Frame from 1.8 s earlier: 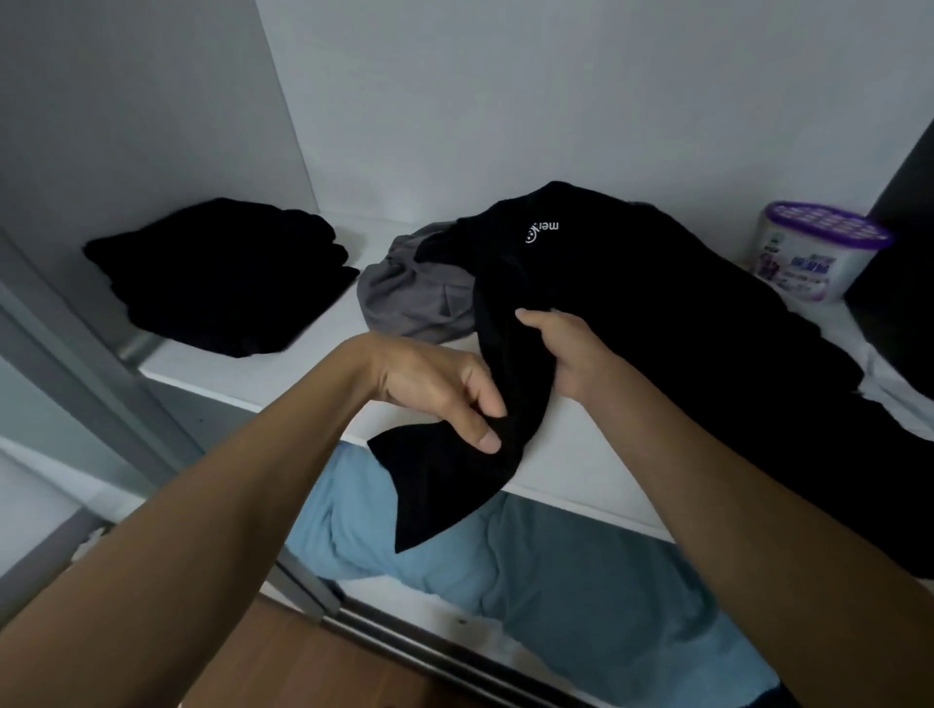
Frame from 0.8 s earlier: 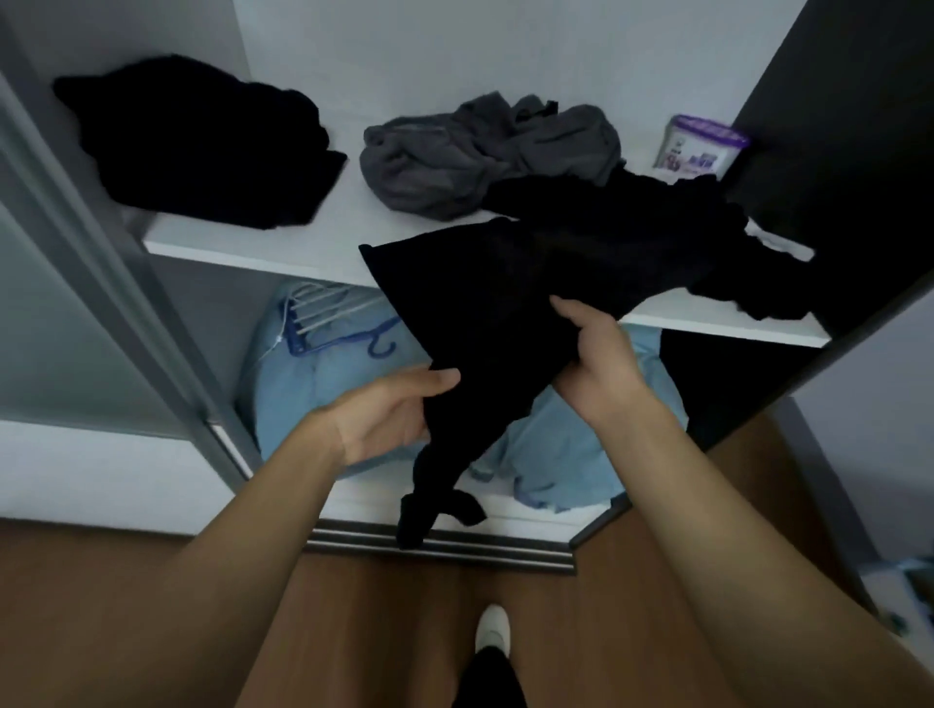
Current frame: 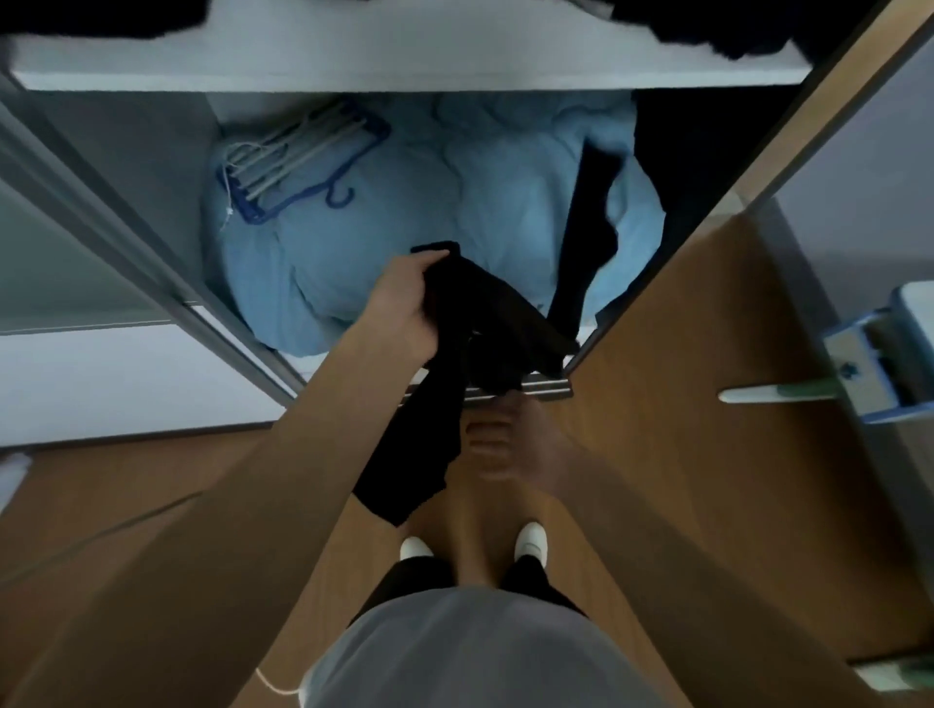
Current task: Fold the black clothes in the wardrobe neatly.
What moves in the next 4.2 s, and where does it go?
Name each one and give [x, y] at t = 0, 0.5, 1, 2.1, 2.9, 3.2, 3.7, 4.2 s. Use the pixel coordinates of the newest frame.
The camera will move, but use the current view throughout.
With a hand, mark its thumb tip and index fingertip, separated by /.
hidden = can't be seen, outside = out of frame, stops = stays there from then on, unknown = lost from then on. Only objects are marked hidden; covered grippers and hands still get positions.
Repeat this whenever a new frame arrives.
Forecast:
black shirt with white logo: [467, 343] [485, 377] [500, 407] [506, 410] [531, 419] [527, 407] [517, 416] [526, 398]

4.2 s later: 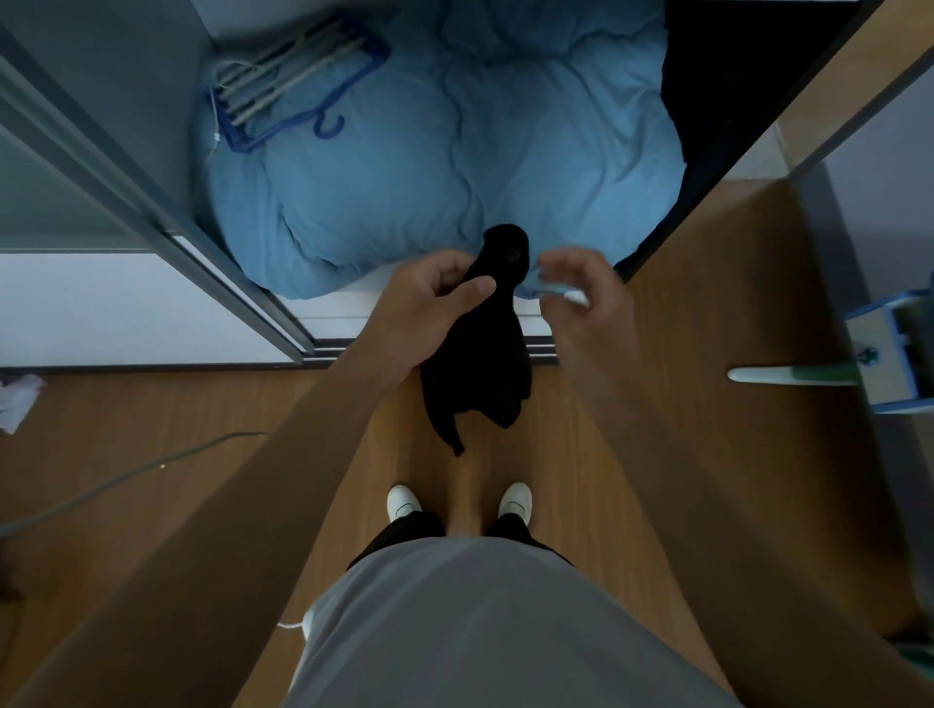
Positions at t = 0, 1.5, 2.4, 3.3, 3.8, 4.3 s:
black shirt with white logo: [482, 350] [492, 379] [481, 385] [466, 374] [504, 385] [457, 379]
left hand: [491, 281]/[494, 280] [482, 292]/[467, 290] [425, 337]/[410, 347] [429, 397]/[417, 379] [448, 429]/[449, 416] [330, 349]/[343, 341]
right hand: [542, 292]/[534, 266] [484, 301]/[497, 286] [508, 314]/[530, 323] [479, 295]/[496, 302] [481, 319]/[485, 304] [544, 354]/[545, 340]

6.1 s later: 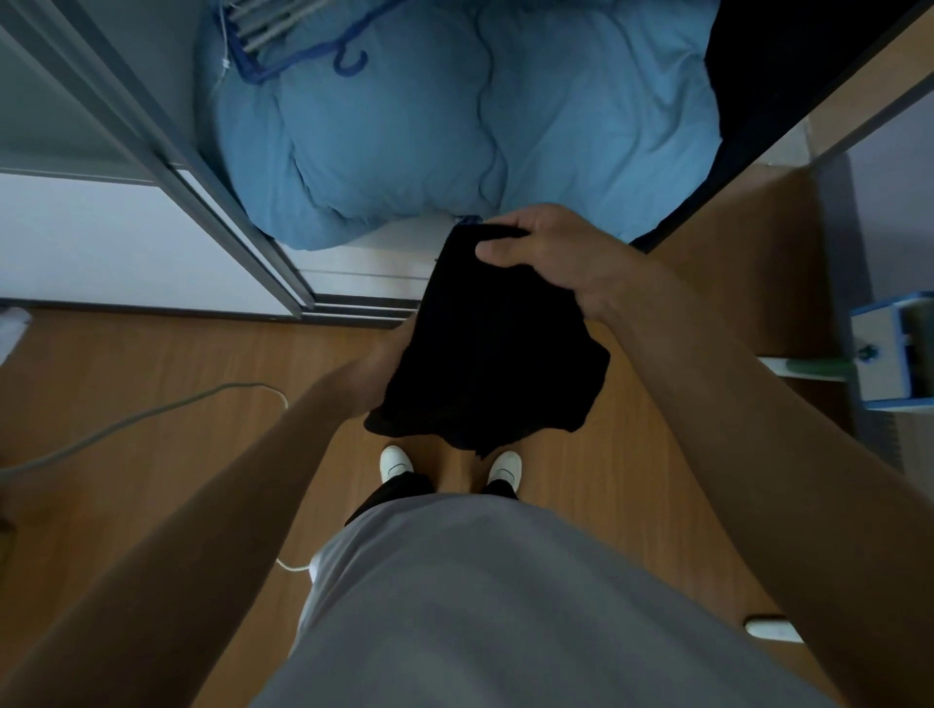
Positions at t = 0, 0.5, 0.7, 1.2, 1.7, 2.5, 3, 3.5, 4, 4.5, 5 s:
black shirt with white logo: [489, 343] [468, 337] [458, 320] [475, 309] [468, 324] [476, 305] [467, 307] [463, 310] [476, 268] [499, 280] [432, 302]
left hand: [428, 312]/[452, 343] [452, 276]/[453, 275] [457, 267]/[455, 264] [448, 245]/[454, 244] [385, 205]/[437, 238] [429, 250]/[439, 255] [428, 255]/[424, 251] [420, 245]/[412, 247] [417, 258]/[396, 217] [456, 267]/[455, 246] [383, 209]/[379, 224]
right hand: [476, 255]/[467, 246] [548, 260]/[510, 313] [513, 309]/[519, 322] [607, 227]/[570, 243] [526, 294]/[517, 281] [537, 264]/[522, 259] [550, 267]/[561, 227] [528, 305]/[531, 300] [539, 247]/[513, 240] [597, 182]/[541, 188] [510, 262]/[503, 258]

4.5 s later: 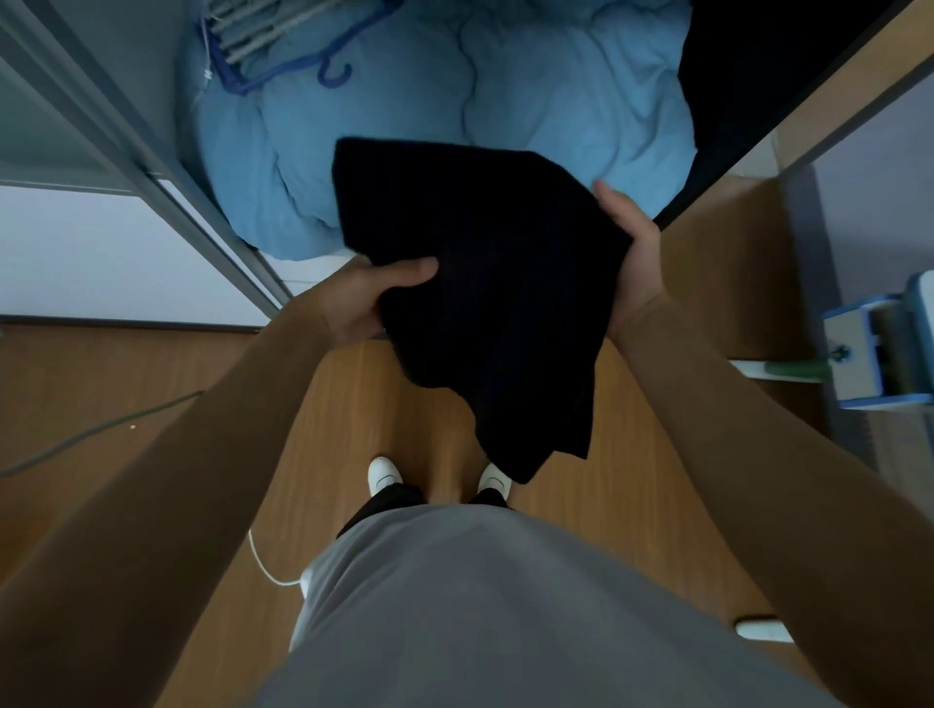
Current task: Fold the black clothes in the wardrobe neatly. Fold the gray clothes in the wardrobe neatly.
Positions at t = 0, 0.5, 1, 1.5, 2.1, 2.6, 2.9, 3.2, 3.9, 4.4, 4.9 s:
black shirt with white logo: [489, 285] [422, 308] [383, 236] [326, 103] outside outside outside outside outside outside outside
left hand: [447, 271]/[445, 252] [373, 216]/[368, 231] [332, 170]/[279, 119] [280, 81]/outside outside outside outside outside outside outside outside
right hand: [584, 187]/[529, 194] [499, 267]/[492, 264] [434, 284]/[446, 212] [432, 67]/[461, 70] outside outside outside outside outside outside outside

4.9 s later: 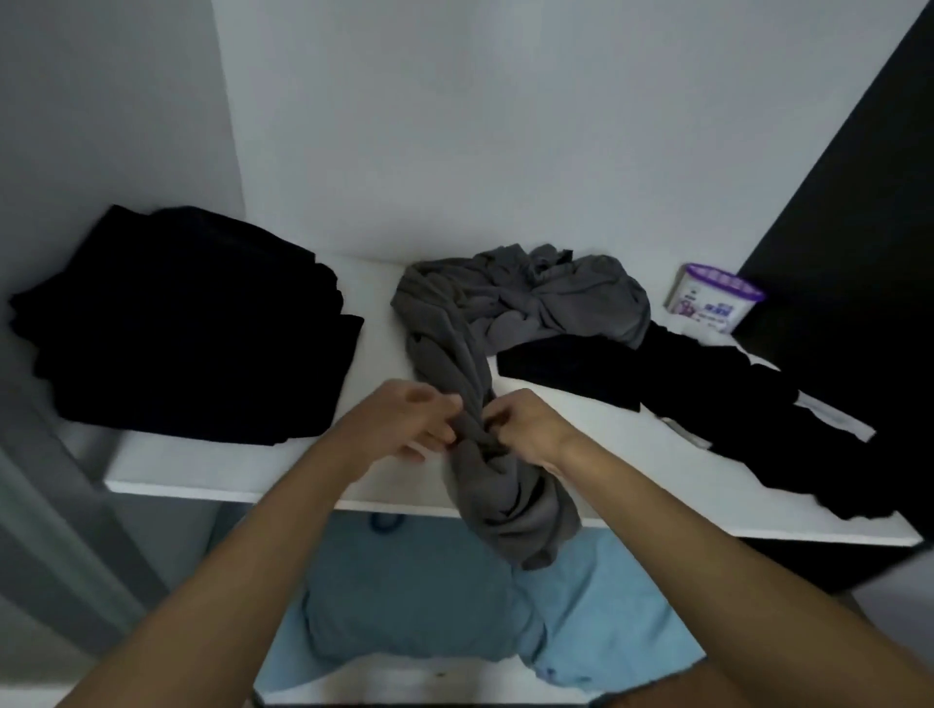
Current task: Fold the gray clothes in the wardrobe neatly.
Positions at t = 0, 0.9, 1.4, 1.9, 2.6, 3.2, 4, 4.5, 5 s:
gray sweatpants: [489, 358] [671, 612] [668, 699] outside outside outside outside outside outside
left hand: [464, 401]/[458, 417] outside [593, 609]/[616, 605] outside outside outside outside/[609, 672] [617, 664]/[615, 645] [564, 698]/[558, 620]
right hand: [501, 436]/[475, 439] [624, 541]/[598, 541] outside [662, 491]/[648, 456] [574, 700]/[538, 647] outside outside outside outside

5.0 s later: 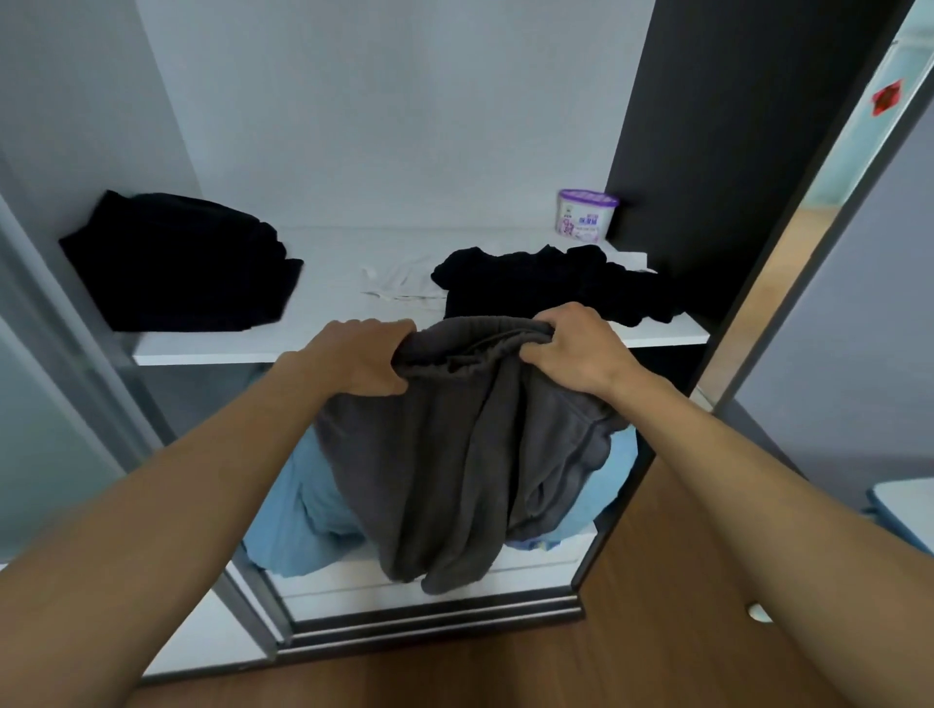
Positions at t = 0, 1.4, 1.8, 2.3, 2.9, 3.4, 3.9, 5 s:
gray sweatpants: [460, 438] [432, 485] [431, 463] [432, 458] [438, 481] [471, 471] [471, 464] [469, 555]
left hand: [402, 385]/[402, 357] [425, 404]/[435, 390] [401, 375]/[411, 370] [421, 346]/[433, 344] [415, 419]/[429, 400] [446, 362]/[444, 341] [428, 359]/[450, 375] [436, 504]/[436, 483]
right hand: [524, 346]/[542, 359] [442, 468]/[467, 418] [476, 439]/[491, 431] [442, 392]/[463, 346] [502, 402]/[471, 366] [521, 373]/[512, 365] [516, 411]/[505, 399] [533, 433]/[503, 458]

